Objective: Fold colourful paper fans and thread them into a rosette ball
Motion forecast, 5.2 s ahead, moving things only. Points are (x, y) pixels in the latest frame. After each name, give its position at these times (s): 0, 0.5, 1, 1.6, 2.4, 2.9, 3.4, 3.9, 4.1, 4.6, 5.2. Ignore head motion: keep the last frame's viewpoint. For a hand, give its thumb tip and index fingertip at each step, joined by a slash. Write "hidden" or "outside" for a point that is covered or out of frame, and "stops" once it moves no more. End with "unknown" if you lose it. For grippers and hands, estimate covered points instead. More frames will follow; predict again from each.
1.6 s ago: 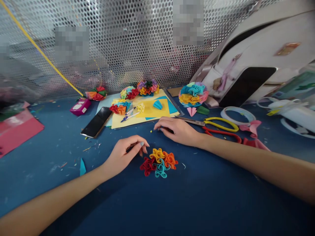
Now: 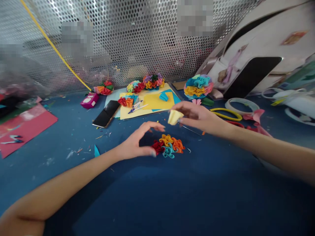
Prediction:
multicoloured paper fan cluster: (168, 146) (170, 145) (160, 168) (160, 168) (162, 170) (164, 169) (162, 170) (163, 174) (163, 174) (163, 175) (165, 176)
pale yellow folded paper fan: (175, 117) (187, 123) (187, 124) (184, 141) (185, 144) (176, 156) (175, 161) (172, 167) (168, 167) (164, 171) (165, 174)
left hand: (163, 153)/(165, 130) (167, 148)/(168, 119) (169, 146)/(172, 132) (156, 157)/(155, 160) (156, 162)/(159, 162) (157, 157)/(160, 158) (158, 159)/(159, 160) (159, 162)/(160, 162) (156, 164)/(160, 162) stops
right hand: (177, 120)/(171, 112) (189, 125)/(184, 121) (188, 127)/(184, 123) (186, 149)/(181, 139) (187, 151)/(183, 140) (180, 163)/(179, 157) (181, 157)/(175, 156) (172, 161)/(170, 152) (171, 159)/(164, 155) (169, 159)/(171, 162) (165, 163)/(170, 160)

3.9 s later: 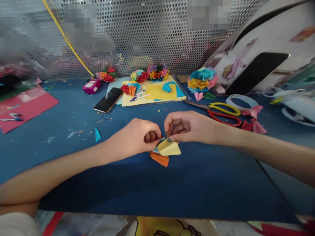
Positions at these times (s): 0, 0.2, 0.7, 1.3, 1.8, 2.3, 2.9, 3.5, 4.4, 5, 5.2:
pale yellow folded paper fan: (169, 148) (165, 149) (161, 152) (162, 154) (163, 147) (162, 152) (163, 152) (164, 150) (164, 147) (164, 147) (164, 150)
left hand: (158, 143)/(159, 143) (154, 144)/(159, 144) (156, 144)/(158, 144) (156, 144)/(158, 145) (157, 138)/(159, 142) (156, 136)/(165, 137) (162, 140)/(159, 137) (162, 141)/(163, 138) (157, 135)/(165, 136) (158, 136)/(161, 138) (161, 140)/(161, 140)
right hand: (170, 141)/(168, 134) (169, 140)/(163, 136) (167, 141)/(169, 144) (163, 144)/(168, 142) (168, 138)/(171, 141) (163, 139)/(169, 141) (163, 140)/(168, 143) (165, 138)/(171, 141) (168, 136)/(173, 139) (168, 137)/(173, 141) (167, 139)/(171, 143)

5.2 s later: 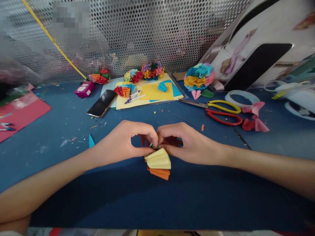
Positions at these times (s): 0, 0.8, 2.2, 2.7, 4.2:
left hand: (154, 148)/(155, 150) (153, 144)/(158, 143) (149, 147)/(152, 140) (148, 143)/(155, 140) (151, 146)/(151, 152)
right hand: (162, 146)/(166, 151) (163, 143)/(168, 149) (159, 141)/(158, 146) (161, 140)/(160, 145) (155, 144)/(164, 146)

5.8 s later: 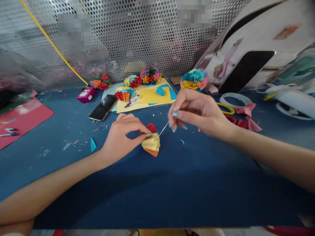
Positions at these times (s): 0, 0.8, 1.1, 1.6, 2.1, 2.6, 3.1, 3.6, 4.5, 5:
multicoloured paper fan cluster: (152, 140) (153, 144) (155, 145) (155, 148) (153, 148) (153, 149) (154, 154) (153, 153) (154, 151) (154, 150)
pale yellow folded paper fan: (152, 143) (154, 144) (156, 148) (156, 153) (154, 151) (154, 151) (157, 154) (156, 151) (156, 156) (157, 156)
long thin needle: (165, 127) (157, 133) (156, 136) (156, 137) (156, 138) (156, 139) hidden hidden hidden hidden
left hand: (150, 133)/(150, 136) (149, 133)/(151, 136) (154, 137)/(153, 140) (154, 139)/(151, 145) (150, 136)/(152, 144) (151, 140)/(150, 145) (154, 142)/(151, 142) (152, 141)/(152, 145) (151, 144)/(154, 149) (152, 143)/(151, 148)
right hand: (173, 114)/(181, 113) (166, 130)/(165, 134) (167, 132)/(164, 137) (165, 139)/(164, 143) (166, 137)/(163, 141) (162, 136)/(162, 139) (159, 141)/(161, 147) (160, 138)/(161, 144) (161, 144)/(163, 147) (159, 141)/(161, 145)

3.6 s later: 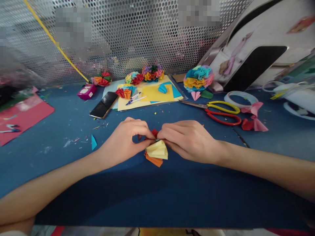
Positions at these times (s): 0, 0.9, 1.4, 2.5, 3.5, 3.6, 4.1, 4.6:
multicoloured paper fan cluster: (155, 153) (156, 150) (155, 149) (156, 148) (163, 133) stops
pale yellow folded paper fan: (157, 150) (158, 155) (158, 155) (157, 154) (157, 145) (157, 144) (153, 141) (153, 140)
left hand: (153, 140)/(154, 145) (152, 143)/(156, 148) (154, 142)/(153, 148) (151, 141)/(152, 146) (153, 136)/(151, 138) (153, 136)/(151, 138) (149, 133)/(150, 132) (144, 127)/(148, 122)
right hand: (162, 137)/(163, 143) (163, 143)/(165, 146) (161, 140)/(163, 145) (163, 141)/(165, 145) (180, 118)/(182, 123) (180, 116)/(182, 123) (181, 115)/(180, 120) (182, 115)/(181, 120)

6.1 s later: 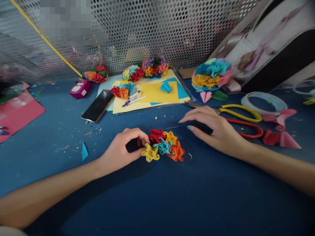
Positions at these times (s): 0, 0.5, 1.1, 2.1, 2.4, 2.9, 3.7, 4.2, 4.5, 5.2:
multicoloured paper fan cluster: (166, 145) (165, 155) (168, 162) (160, 164) (161, 167) (167, 158) (166, 154) stops
pale yellow folded paper fan: (151, 153) (151, 158) (153, 167) (156, 175) (158, 175) (167, 165) (168, 166) stops
left hand: (147, 146)/(148, 146) (149, 148)/(151, 144) (154, 157)/(152, 155) (148, 160)/(153, 160) (148, 162)/(150, 161) (166, 152)/(165, 152) (161, 152)/(162, 153) (166, 157)/(163, 156) (164, 156)/(162, 155) (165, 155)/(166, 156)
right hand: (190, 126)/(180, 123) (179, 152)/(168, 144) (178, 158)/(169, 150) (180, 155)/(166, 154) (158, 167)/(162, 160) (173, 150)/(174, 149) (174, 153)/(173, 152) (173, 155)/(172, 155) (172, 156)/(172, 156) (175, 153)/(176, 156)

